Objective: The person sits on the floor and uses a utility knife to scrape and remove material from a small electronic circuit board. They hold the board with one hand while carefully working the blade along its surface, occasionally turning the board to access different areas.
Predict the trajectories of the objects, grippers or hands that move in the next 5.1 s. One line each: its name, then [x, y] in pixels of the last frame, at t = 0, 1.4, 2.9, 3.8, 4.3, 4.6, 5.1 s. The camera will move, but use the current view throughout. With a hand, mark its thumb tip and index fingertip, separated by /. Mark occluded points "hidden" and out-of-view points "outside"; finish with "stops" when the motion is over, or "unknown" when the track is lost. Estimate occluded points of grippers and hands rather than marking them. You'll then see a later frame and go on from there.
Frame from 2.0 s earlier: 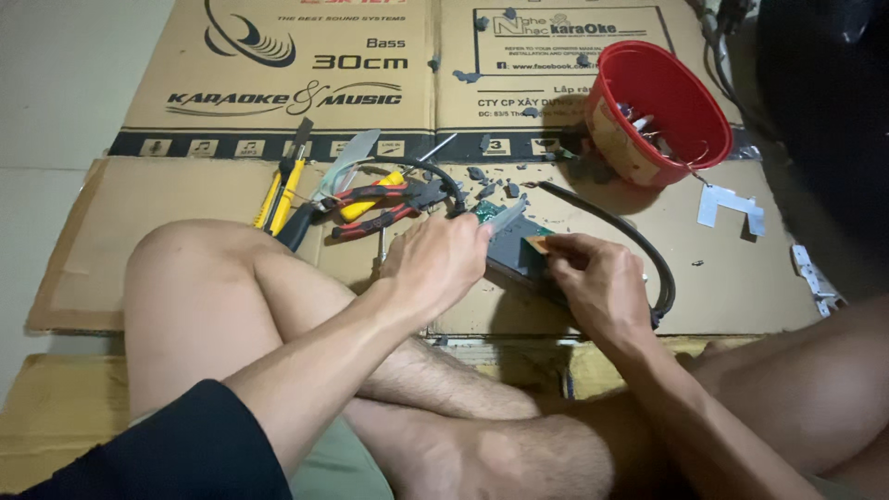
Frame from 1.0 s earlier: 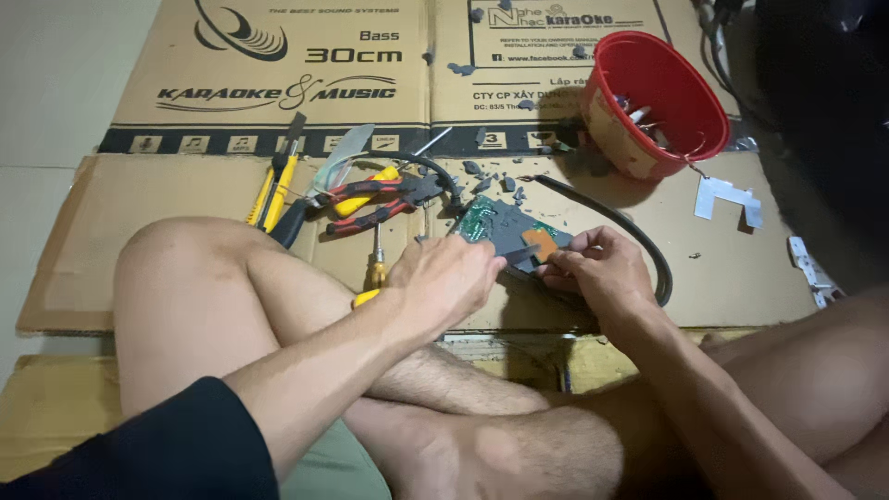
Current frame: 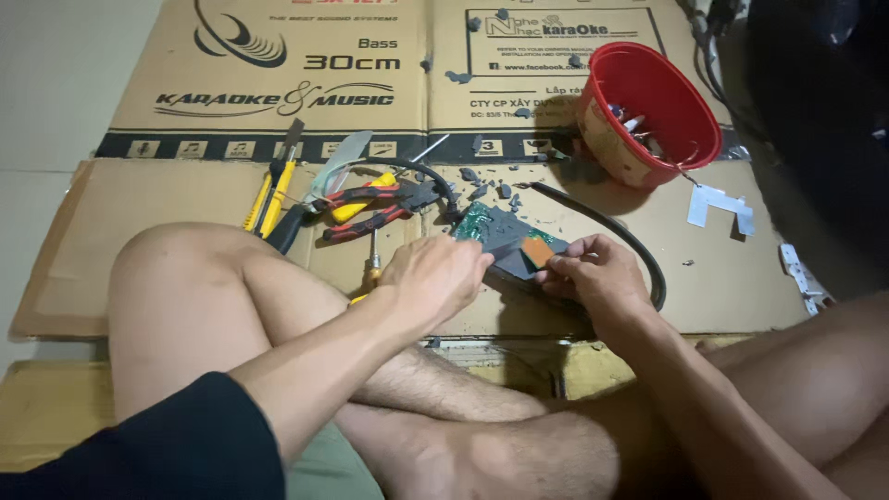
yellow-handled knife: [451, 268] [439, 275] [390, 252] [389, 253] [394, 215] [399, 218] [339, 213]
left hand: [482, 262]/[468, 276] [487, 264]/[470, 286] [450, 237]/[434, 246] [443, 261]/[430, 266] [412, 235]/[418, 221] [403, 244]/[404, 219] [379, 217]/[370, 189]
right hand: [550, 259]/[565, 253] [552, 256]/[564, 252] [529, 282]/[524, 265] [570, 223]/[566, 238] [579, 217]/[590, 186] [521, 288]/[542, 226] [512, 290]/[538, 228]

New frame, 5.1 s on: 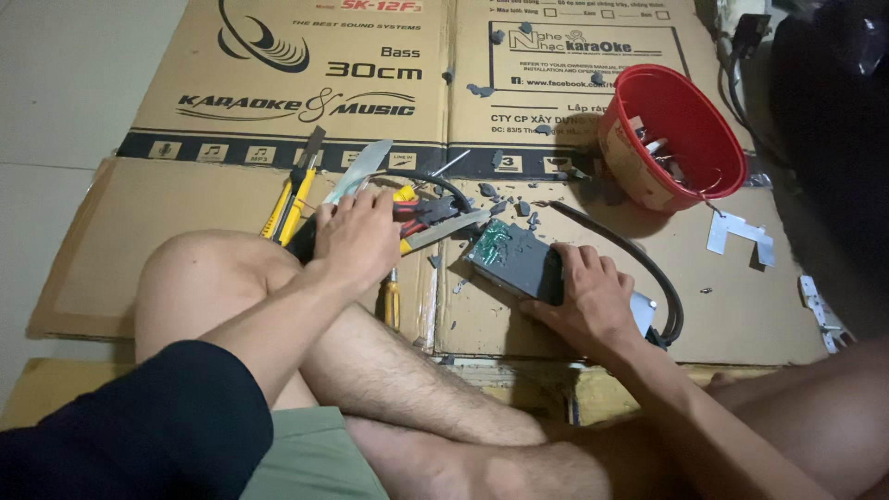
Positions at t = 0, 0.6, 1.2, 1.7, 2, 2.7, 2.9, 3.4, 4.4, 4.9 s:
amber-handled screwdriver: [392, 289] [384, 296] [454, 257] [491, 294] [508, 295] [481, 296] [485, 292] [485, 290] [495, 273] [494, 272]
left hand: [398, 229]/[390, 201] [396, 274]/[385, 279] [457, 287]/[446, 296] [503, 322]/[507, 297] [506, 322]/[512, 284] [472, 308]/[497, 296] [482, 310]/[502, 287] [484, 329]/[502, 287] [486, 307]/[500, 278] [486, 302]/[496, 269]
right hand: [528, 309]/[556, 247] [523, 304]/[557, 247] [517, 302]/[561, 248] [525, 303]/[564, 252] [533, 299]/[564, 251] [508, 313]/[549, 264] [509, 313]/[550, 264] [513, 310]/[552, 261] [519, 320]/[550, 269] [522, 315]/[552, 264]

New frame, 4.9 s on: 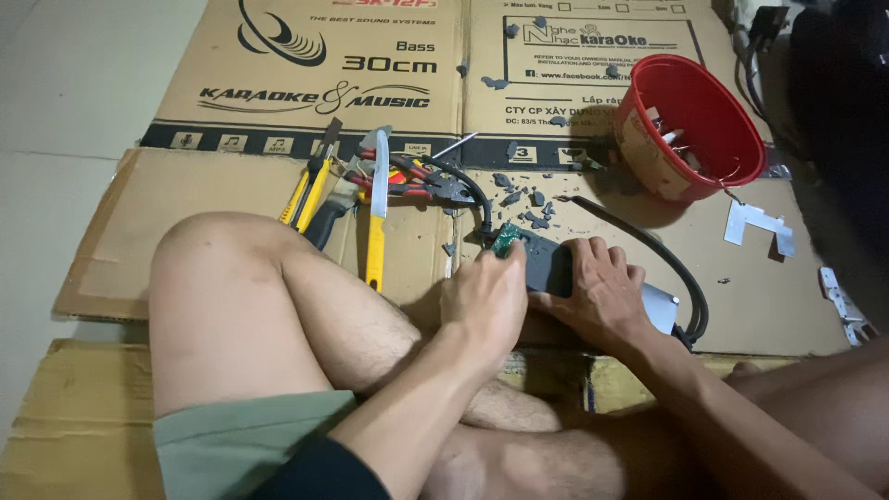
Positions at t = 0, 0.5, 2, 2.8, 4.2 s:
amber-handled screwdriver: [511, 254] [475, 241] [498, 255] [498, 261] [516, 259]
left hand: [502, 286]/[512, 255] [479, 247]/[492, 238] [502, 298]/[515, 280] [490, 296]/[506, 271] [518, 302]/[522, 274]
right hand: [537, 303]/[566, 252] [518, 287]/[562, 245] [535, 306]/[562, 250] stops

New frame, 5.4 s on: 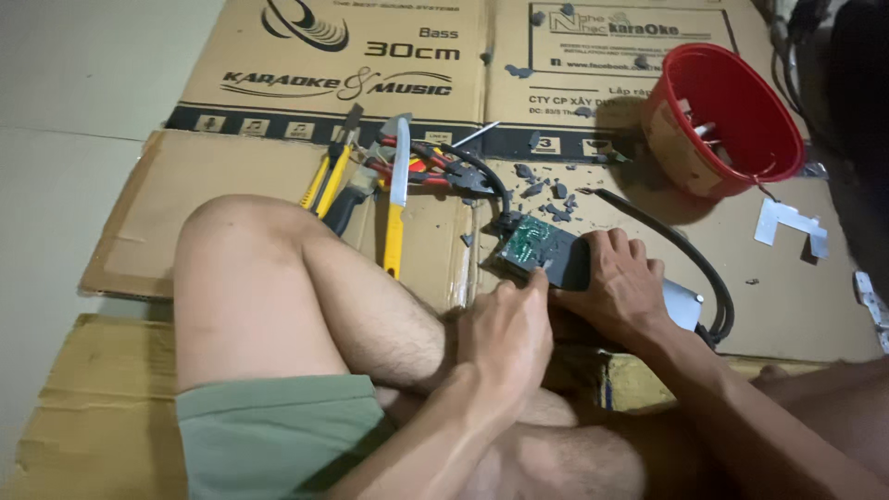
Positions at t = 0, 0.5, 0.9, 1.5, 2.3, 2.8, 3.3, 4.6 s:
amber-handled screwdriver: [539, 274] [544, 262] [547, 264] [553, 266] [545, 264] [544, 269] [553, 263] [514, 274]
left hand: [528, 316]/[539, 283] [531, 303]/[541, 271] [542, 304]/[547, 276] [547, 298]/[554, 258] [544, 303]/[545, 275] [537, 299]/[544, 281] [551, 299]/[556, 263] [515, 286]/[520, 273]
right hand: [545, 297]/[585, 244] [546, 292]/[588, 241] [574, 302]/[611, 252] [572, 303]/[610, 257] [551, 313]/[594, 260] [555, 311]/[597, 259] [553, 308]/[599, 258] [566, 233]/[572, 238]

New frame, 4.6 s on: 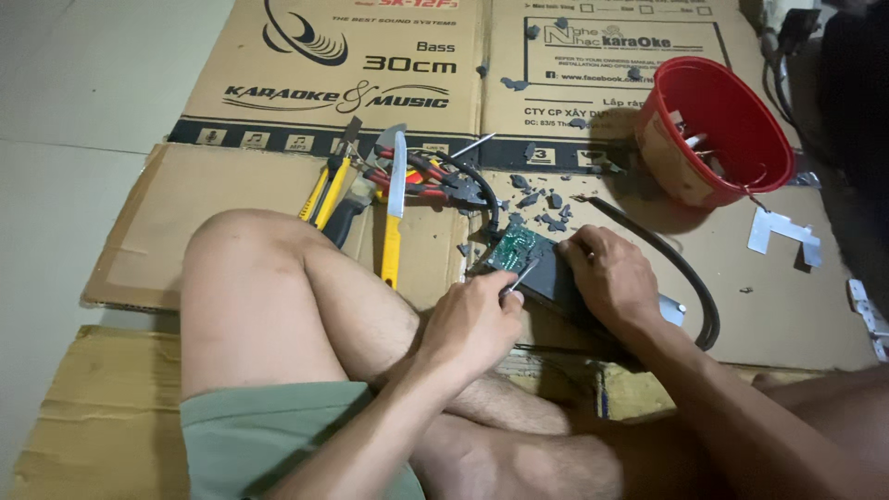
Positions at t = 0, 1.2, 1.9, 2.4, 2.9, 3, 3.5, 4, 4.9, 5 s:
grey potted circuit board with black cables: [572, 285] [579, 281] [575, 282] [577, 280] [596, 272] [595, 274] [604, 274] [594, 272] stops
yellow-handled knife: [394, 212] [394, 212] [394, 212] [394, 212] [421, 216] [430, 205] [488, 234] [488, 240] [483, 248] [483, 250]
amber-handled screwdriver: [511, 285] [504, 258] [499, 256] [499, 263] [466, 268] stops
left hand: [511, 297]/[516, 284] [496, 276]/[507, 260] [493, 265]/[508, 254] [487, 273]/[496, 272] [420, 225]/[410, 218] [430, 218]/[430, 211] [515, 224]/[504, 239] [511, 239]/[502, 257] [513, 245]/[498, 264] [513, 247]/[499, 266]
right hand: [563, 244]/[568, 249] [532, 288]/[595, 253] [529, 293]/[584, 254] [544, 291]/[580, 245] [558, 288]/[605, 235] [562, 284]/[604, 233] [567, 270]/[606, 228] [554, 280]/[602, 232] [556, 286]/[609, 243] [554, 286]/[609, 243]

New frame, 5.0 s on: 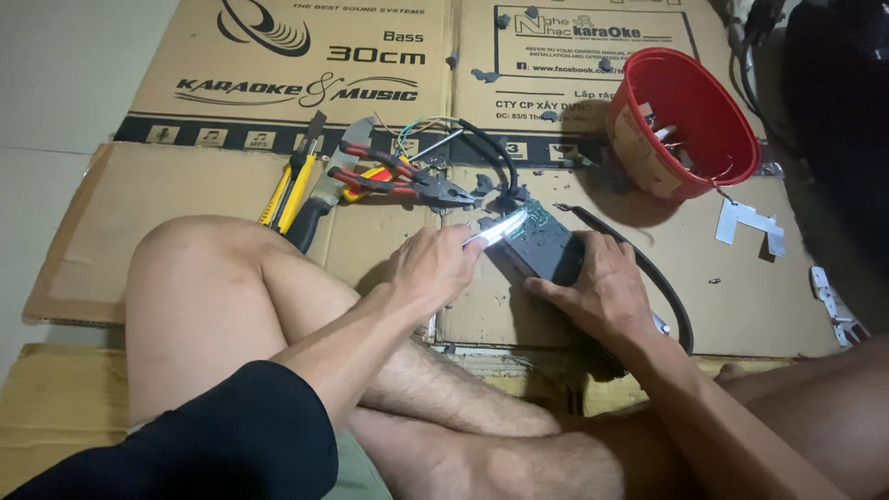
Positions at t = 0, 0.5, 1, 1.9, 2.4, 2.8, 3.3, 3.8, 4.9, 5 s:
grey potted circuit board with black cables: [567, 272] [565, 271] [559, 271] [550, 279] [551, 276] [550, 275] [548, 277] [563, 288] [541, 295] [542, 296]
yellow-handled knife: [453, 249] [396, 215] [388, 234] stops
amber-handled screwdriver: [436, 267] [436, 267] [448, 241] [440, 271] [446, 270] [449, 261] [448, 270] [453, 255] [473, 244] [479, 239]
left hand: [484, 245]/[470, 264] [418, 217]/[415, 219] [452, 257]/[447, 253] [433, 299]/[435, 308] [429, 291]/[436, 300] [433, 285]/[440, 302] [424, 309]/[429, 313] [437, 277]/[450, 263] [473, 273]/[479, 248] [477, 271]/[480, 246]
right hand: [526, 283]/[579, 238] [517, 275]/[575, 235] [518, 280]/[562, 241] [492, 278]/[542, 242] [494, 275]/[545, 242] [492, 276]/[542, 243] [493, 277]/[543, 239] [528, 239]/[540, 253] [511, 246]/[538, 251] [512, 244]/[539, 249]

